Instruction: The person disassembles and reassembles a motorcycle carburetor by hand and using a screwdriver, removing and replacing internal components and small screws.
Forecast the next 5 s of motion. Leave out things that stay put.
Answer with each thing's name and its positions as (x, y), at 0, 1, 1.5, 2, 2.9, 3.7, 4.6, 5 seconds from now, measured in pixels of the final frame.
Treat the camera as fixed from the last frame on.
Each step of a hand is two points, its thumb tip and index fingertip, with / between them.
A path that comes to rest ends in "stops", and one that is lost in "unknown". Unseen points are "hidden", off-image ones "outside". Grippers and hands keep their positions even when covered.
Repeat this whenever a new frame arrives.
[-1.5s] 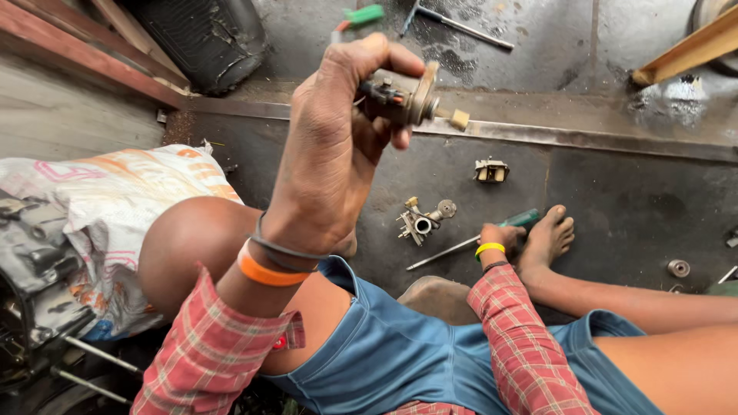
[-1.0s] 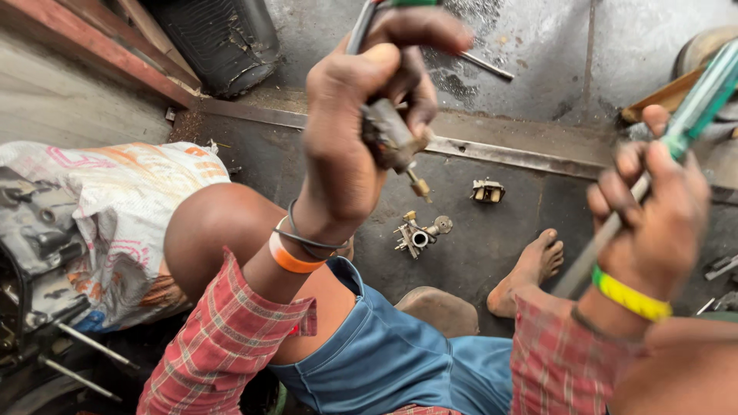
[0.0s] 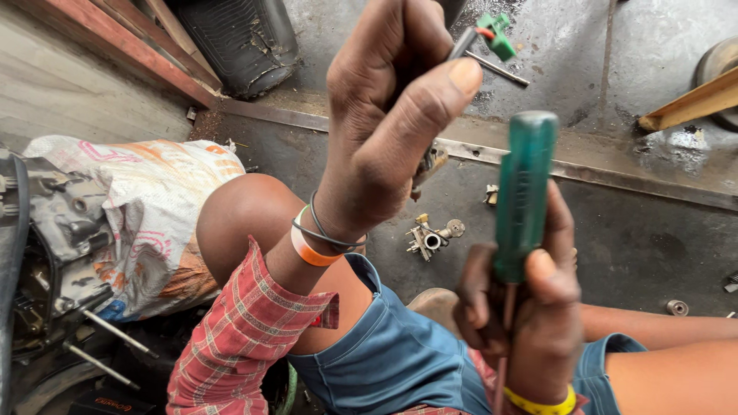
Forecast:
metal carburetor solenoid with wire and green connector: (429, 156) (428, 154) (431, 148) (432, 158) (519, 146) (479, 127) (477, 111) (462, 115)
green-handled screwdriver: (514, 248) (572, 240) (479, 254) (558, 223) (619, 213) (650, 292) (656, 239) (530, 201)
left hand: (459, 70)/(426, 93) (464, 78)/(442, 92) (462, 74)/(453, 87) (479, 65)/(467, 95) (519, 157)/(537, 126) (489, 140)/(501, 109) (478, 123)/(483, 100) (458, 105)/(468, 98)
right hand: (535, 257)/(510, 181) (578, 257)/(577, 167) (499, 265)/(496, 188) (553, 229)/(538, 166) (562, 171)/(583, 183) (726, 289)/(698, 273) (655, 223)/(636, 213) (496, 193)/(520, 152)

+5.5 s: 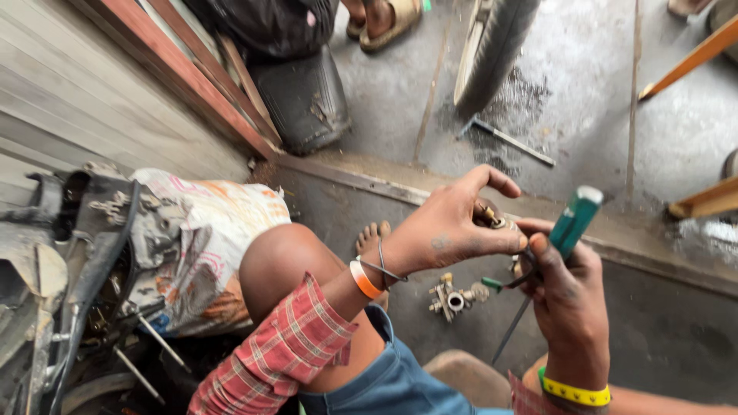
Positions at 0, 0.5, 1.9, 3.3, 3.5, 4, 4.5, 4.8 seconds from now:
metal carburetor solenoid with wire and green connector: (498, 224) (504, 216) (523, 226) (526, 171) (529, 169) (534, 168) (545, 174) (537, 176)
green-handled screwdriver: (558, 248) (548, 260) (570, 260) (655, 288) (586, 267) (546, 263) (627, 303) (546, 276)
left hand: (518, 244)/(510, 196) (513, 221)/(516, 202) (525, 259)/(525, 177) (509, 191)/(513, 155) (514, 191)/(516, 158) (518, 193)/(520, 168) (526, 199)/(523, 186) (527, 201)/(524, 188)
right hand: (537, 239)/(520, 227) (516, 248)/(516, 219) (546, 241)/(540, 219) (610, 276)/(654, 230) (584, 264)/(594, 227) (543, 267)/(589, 206) (578, 301)/(626, 260) (538, 277)/(568, 250)

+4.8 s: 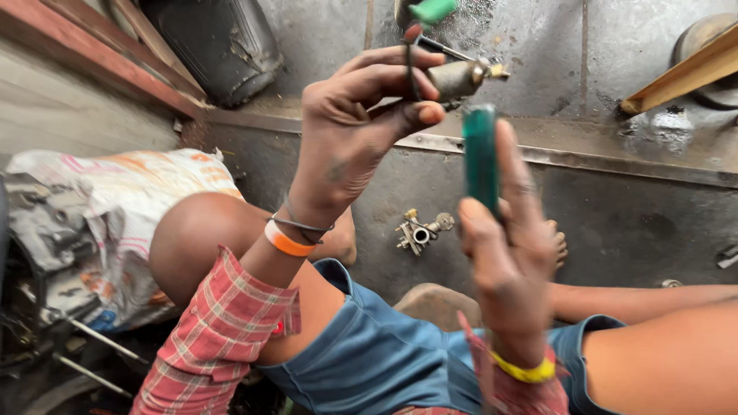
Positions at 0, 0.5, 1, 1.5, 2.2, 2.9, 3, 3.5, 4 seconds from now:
metal carburetor solenoid with wire and green connector: (452, 80) (460, 77) (454, 80) (461, 118) (477, 144) (463, 156) (458, 146) (452, 118) (464, 123)
green-handled screwdriver: (483, 198) (530, 214) (589, 241) (531, 204) (501, 183) (545, 173) (543, 176) (500, 185) (496, 182)
left hand: (445, 115)/(439, 99) (442, 112)/(441, 89) (447, 113)/(444, 89) (451, 112)/(450, 96) (492, 177)/(495, 101) (474, 184)/(480, 130) (474, 177)/(480, 115) (471, 149)/(474, 100) (486, 170)/(488, 97)
right hand: (475, 202)/(504, 165) (498, 241)/(559, 164) (530, 230)/(605, 142) (499, 189)/(587, 126) (467, 169)/(566, 115) (514, 167)/(601, 106) (511, 168)/(597, 110) (475, 181)/(550, 121) (469, 178)/(546, 121)

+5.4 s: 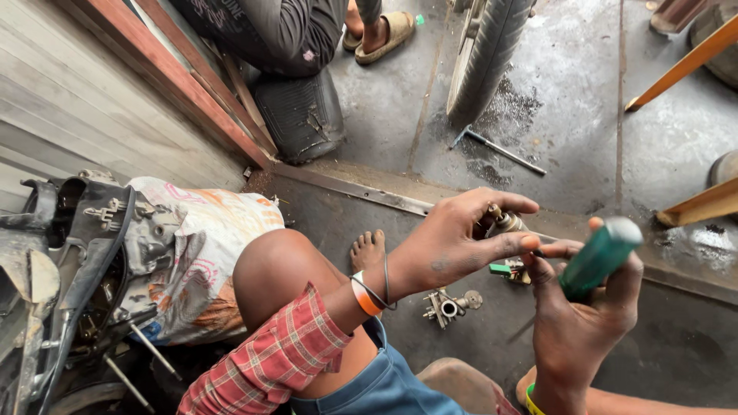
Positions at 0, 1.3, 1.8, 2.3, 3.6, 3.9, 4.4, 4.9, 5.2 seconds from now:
metal carburetor solenoid with wire and green connector: (505, 224) (515, 188) (518, 188) (528, 193) (518, 198) (519, 193) (508, 198) (500, 208) (511, 226)
green-handled screwdriver: (579, 280) (523, 270) (557, 290) (612, 375) (536, 279) (513, 275) (522, 284) (556, 281) (547, 274)
left hand: (525, 246)/(529, 216) (489, 203)/(524, 176) (480, 202)/(529, 173) (484, 203)/(535, 182) (508, 204)/(525, 183) (500, 203)/(519, 181) (502, 203)/(510, 177) (506, 210)/(494, 156) (513, 222)/(511, 172)
right hand: (531, 253)/(590, 232) (537, 260)/(542, 213) (551, 295)/(569, 243) (545, 298)/(550, 271) (550, 272)/(536, 253) (533, 268)/(536, 234) (536, 272)/(541, 225) (535, 255)/(565, 233) (525, 255)/(548, 233)

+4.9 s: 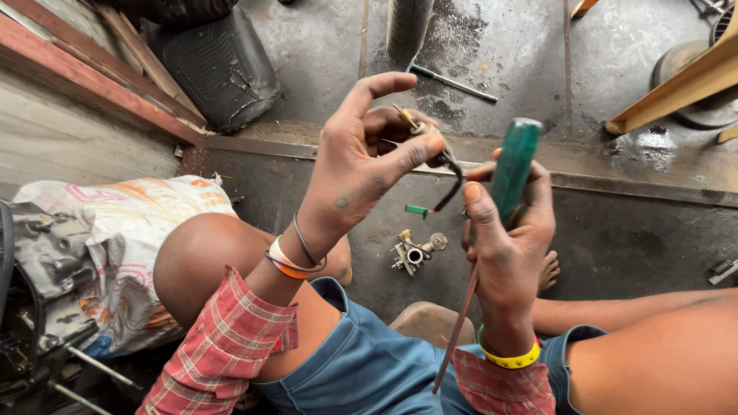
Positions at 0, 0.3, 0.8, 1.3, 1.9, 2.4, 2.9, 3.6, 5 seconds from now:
metal carburetor solenoid with wire and green connector: (429, 143) (445, 160) (458, 158) (382, 164) (358, 153) (365, 174) (384, 168) (394, 166) (396, 190)
green-handled screwdriver: (498, 210) (490, 204) (493, 200) (455, 211) (571, 235) (426, 222) (564, 256) (489, 215) (445, 202)
left hand: (434, 144)/(414, 84) (443, 155)/(436, 100) (448, 150)/(464, 137) (387, 85)/(399, 154) (360, 79)/(381, 145) (382, 107)/(389, 155) (395, 102)/(399, 167) (402, 102)/(426, 161) (409, 108)/(427, 109)
right hand: (474, 187)/(503, 157) (464, 189)/(486, 161) (467, 189)/(485, 164) (471, 196)/(469, 141) (471, 268)/(470, 194) (437, 239)/(431, 174) (447, 220)/(459, 167) (445, 225)/(461, 167) (401, 211)/(410, 164)

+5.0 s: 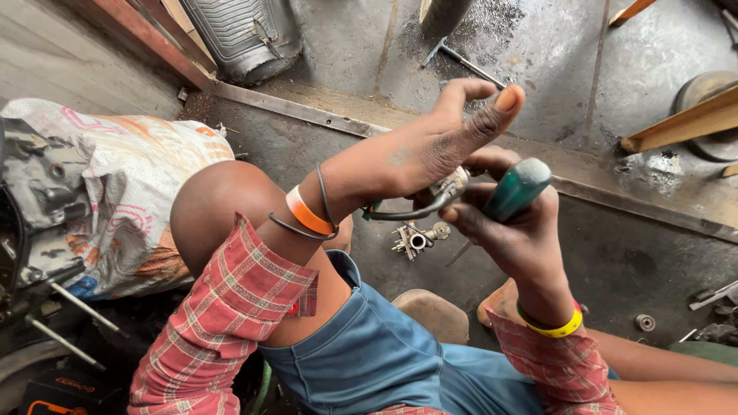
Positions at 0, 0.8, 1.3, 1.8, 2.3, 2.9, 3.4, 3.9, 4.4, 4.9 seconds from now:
metal carburetor solenoid with wire and green connector: (450, 184) (495, 152) (478, 128) (493, 90) (539, 133) (429, 117) (438, 126) (450, 125) (443, 130) (448, 124)
green-handled screwdriver: (502, 205) (532, 200) (629, 177) (526, 181) (566, 185) (551, 233) (543, 233) (472, 222) (596, 310) (448, 233)
left hand: (499, 101)/(492, 103) (478, 104)/(501, 135) (477, 76)/(481, 110) (520, 97)/(506, 136) (528, 126)/(547, 120) (425, 76)/(444, 72) (448, 79)/(461, 70) (461, 86)/(473, 77) (466, 82)/(472, 71) (466, 91)/(475, 76)
right hand: (451, 207)/(469, 159) (488, 174)/(515, 157) (613, 135)/(610, 111) (500, 166)/(496, 143) (529, 162)/(547, 135) (574, 214)/(569, 138) (511, 227)/(536, 138) (511, 249)/(488, 196) (536, 284)/(513, 221) (467, 250)/(465, 206)

